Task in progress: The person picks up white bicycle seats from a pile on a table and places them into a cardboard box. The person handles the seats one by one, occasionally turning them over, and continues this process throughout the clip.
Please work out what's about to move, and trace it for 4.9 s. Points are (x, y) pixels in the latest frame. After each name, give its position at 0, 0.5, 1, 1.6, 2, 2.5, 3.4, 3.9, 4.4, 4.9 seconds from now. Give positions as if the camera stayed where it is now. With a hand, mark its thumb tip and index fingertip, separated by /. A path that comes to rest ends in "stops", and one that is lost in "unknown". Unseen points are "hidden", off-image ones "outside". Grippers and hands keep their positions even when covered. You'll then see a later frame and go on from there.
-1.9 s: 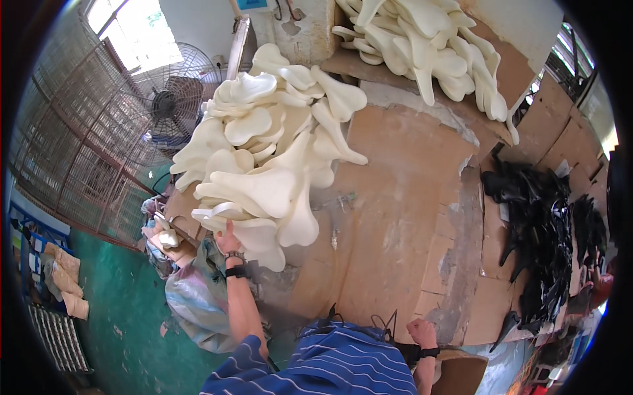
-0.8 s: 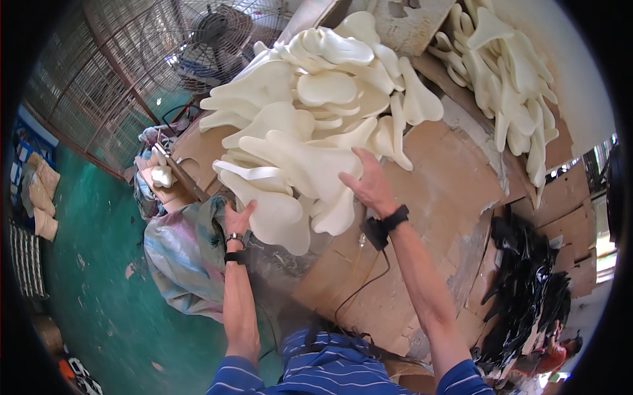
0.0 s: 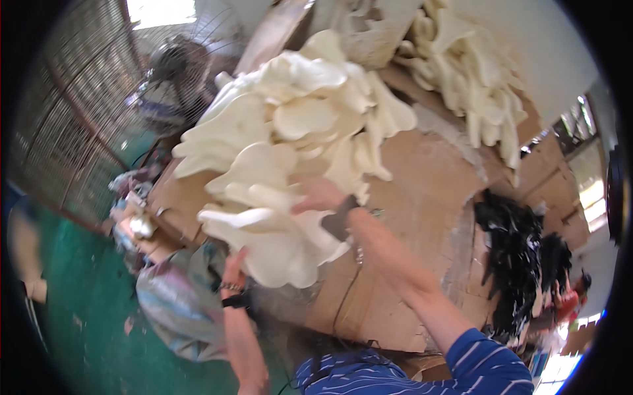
large bunch of white bicycle seats: (269, 232) (269, 237) (280, 239) (275, 263) (269, 258) (279, 261) (279, 267) (282, 270) (271, 279) (344, 267)
left hand: (242, 249)/(246, 244) (248, 261)/(243, 246) (242, 238)/(217, 232) (236, 261)/(209, 254) (248, 262)/(211, 255) (250, 272)/(237, 256) (243, 250)/(250, 242) (250, 255)/(255, 250) (247, 257)/(252, 251) (299, 259)/(308, 250)
right hand: (294, 213)/(292, 180) (305, 234)/(302, 204) (316, 261)/(319, 243) (324, 283)/(331, 268) (279, 299)/(292, 280) (326, 285)/(333, 268) (324, 298)/(324, 274) (323, 296)/(323, 272) (315, 324)/(326, 288) (373, 338)/(393, 299)

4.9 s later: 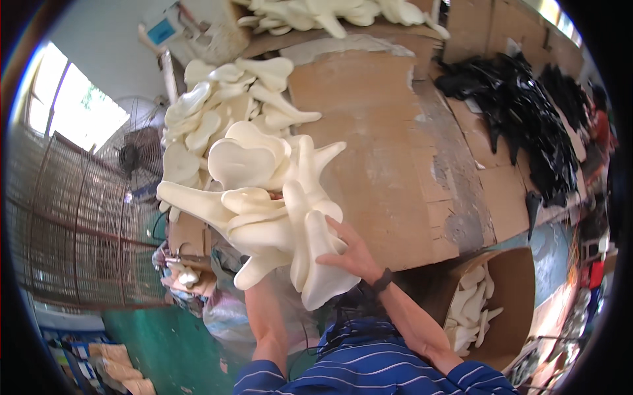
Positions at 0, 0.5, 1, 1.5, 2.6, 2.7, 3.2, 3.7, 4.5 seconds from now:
large bunch of white bicycle seats: (272, 212) (405, 224) (477, 312) (473, 306) stops
small stack of white bicycle seats: hidden hidden (362, 241) (343, 198) (408, 195) (407, 190) (404, 177) (389, 171) (472, 217)
left hand: (247, 225)/(256, 216) (395, 205)/(402, 199) (489, 280)/(489, 267) (335, 230)/(316, 207) (369, 226)/(372, 216) (371, 224)/(374, 217) (374, 220)/(374, 213) (367, 214)/(372, 213) (435, 269)/(448, 239)
right hand: (319, 262)/(327, 217) (430, 283)/(446, 248) (460, 356)/(452, 351) (449, 300)/(453, 294) (379, 222)/(386, 214) (381, 220)/(393, 210) (371, 236)/(393, 205) (381, 234)/(390, 204) (455, 264)/(447, 256)

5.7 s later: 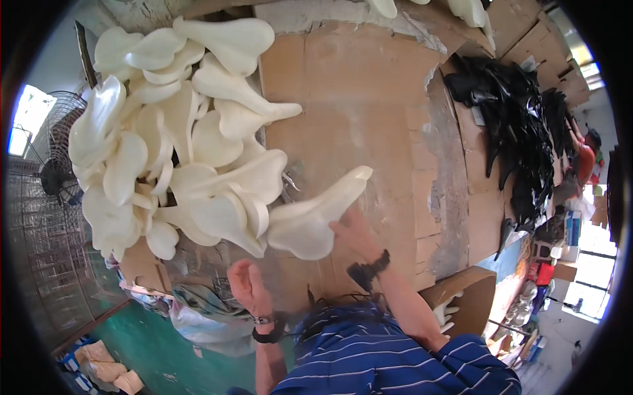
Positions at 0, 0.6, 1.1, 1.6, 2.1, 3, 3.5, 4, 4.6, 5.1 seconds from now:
small bunch of white bicycle seats: (309, 222) (332, 285) (323, 283) (308, 280) (301, 210) (297, 206) (309, 185) (489, 335) (434, 325) hidden
open cardboard box: (463, 301) (463, 301) (463, 301) (463, 301) (463, 301) (463, 301) (463, 301) (463, 301) (423, 326) (448, 328)
left hand: (257, 266)/(246, 259) (335, 263)/(335, 238) (320, 252)/(317, 226) (247, 245)/(260, 230) (252, 189)/(257, 184) (293, 245)/(261, 209) (292, 228)/(264, 187) (456, 340)/(479, 322) (320, 234)/(324, 217) (336, 219)/(341, 206)
right hand: (330, 223)/(331, 215) (343, 259)/(346, 241) (331, 265)/(337, 248) (348, 265)/(353, 247) (333, 200)/(346, 186) (317, 209)/(308, 210) (334, 221)/(336, 198) (487, 350)/(495, 352) (359, 329)/(361, 326) (398, 320)/(399, 319)

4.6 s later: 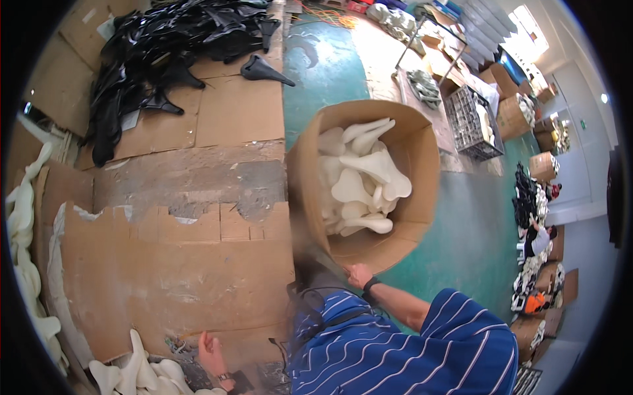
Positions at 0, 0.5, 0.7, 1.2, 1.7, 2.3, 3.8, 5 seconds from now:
open cardboard box: (366, 188) (370, 164) (370, 182) (364, 165) (370, 166) stops
left hand: (215, 337)/(204, 328) (200, 328)/(191, 318) (213, 327)/(205, 318) outside outside unknown
right hand: (349, 271)/(347, 267) (341, 235)/(341, 231) (346, 246)/(346, 245) (331, 210)/(343, 206) (110, 168)/(113, 160) unknown

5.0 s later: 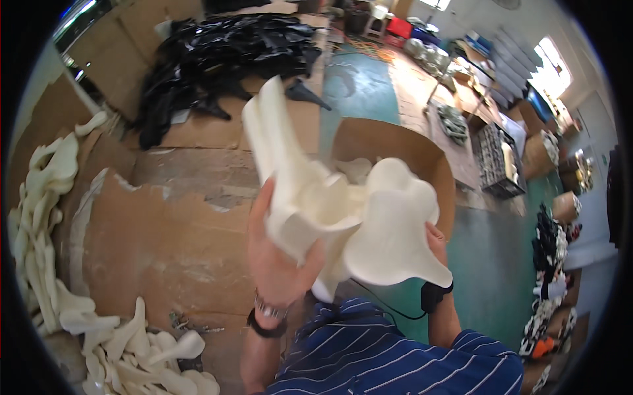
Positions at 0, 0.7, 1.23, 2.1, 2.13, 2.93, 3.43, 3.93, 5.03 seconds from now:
bunch of white bicycle seats: (341, 212) (372, 198) stops
white bicycle seat: (183, 347) (183, 347) (189, 316) (107, 338) (106, 344) (117, 346) (134, 335) (152, 325) hidden
white bicycle seat: hidden (415, 211) (429, 189) (275, 282) (270, 286) (257, 292) (277, 284) (288, 283) hidden
white bicycle seat: hidden hidden hidden (184, 328) (184, 328) (184, 328) (184, 328) (184, 328) (212, 298)
left hand: (317, 241)/(289, 191) (239, 278)/(229, 265) (213, 321)/(205, 314) (202, 276)/(217, 253) (204, 278)/(217, 255) (218, 291)/(222, 269) (215, 290)/(221, 268) (193, 289)/(203, 267) (210, 323)/(201, 323)
right hand: (419, 225)/(410, 218) (412, 212)/(417, 210) (429, 202)/(433, 190) (289, 274)/(280, 248) (275, 288)/(263, 260) (263, 302)/(247, 286) (268, 290)/(257, 281) (277, 269)/(263, 271) (303, 242)/(304, 237)

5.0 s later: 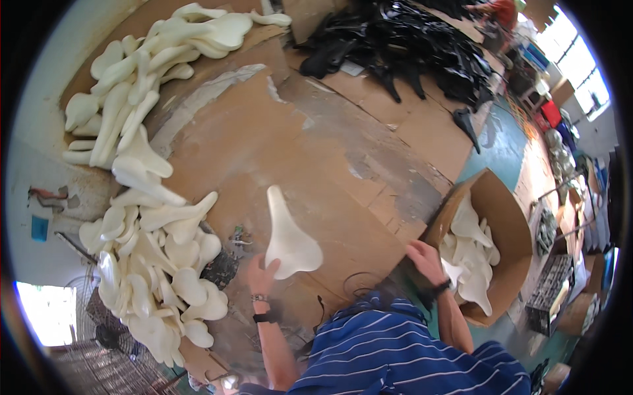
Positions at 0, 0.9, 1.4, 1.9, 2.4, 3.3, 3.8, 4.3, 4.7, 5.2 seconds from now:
loose bunch of white bicycle seats: (210, 38) (210, 38) (210, 38) (181, 42) (180, 67) (288, 218) stops
white bicycle seat: (273, 20) (273, 20) (273, 20) (273, 20) (273, 20) (273, 20) (254, 17) (243, 60) (284, 205) hidden
left hand: (277, 261)/(265, 255) (157, 205)/(145, 202) (152, 107)/(145, 102) (179, 61)/(177, 66) (184, 89)/(186, 86) (225, 282)/(217, 276) (171, 210)/(167, 207) (175, 225)/(174, 222) (158, 224)/(156, 222) (173, 222)/(173, 222)
right hand: (409, 249)/(409, 245) (461, 143)/(454, 142) (204, 44)/(208, 21) (198, 48)/(196, 25) (198, 74)/(194, 41) (320, 213)/(311, 198) (252, 27)/(256, 22) (259, 88)/(243, 82) (292, 172)/(284, 166) (230, 28)/(227, 14)

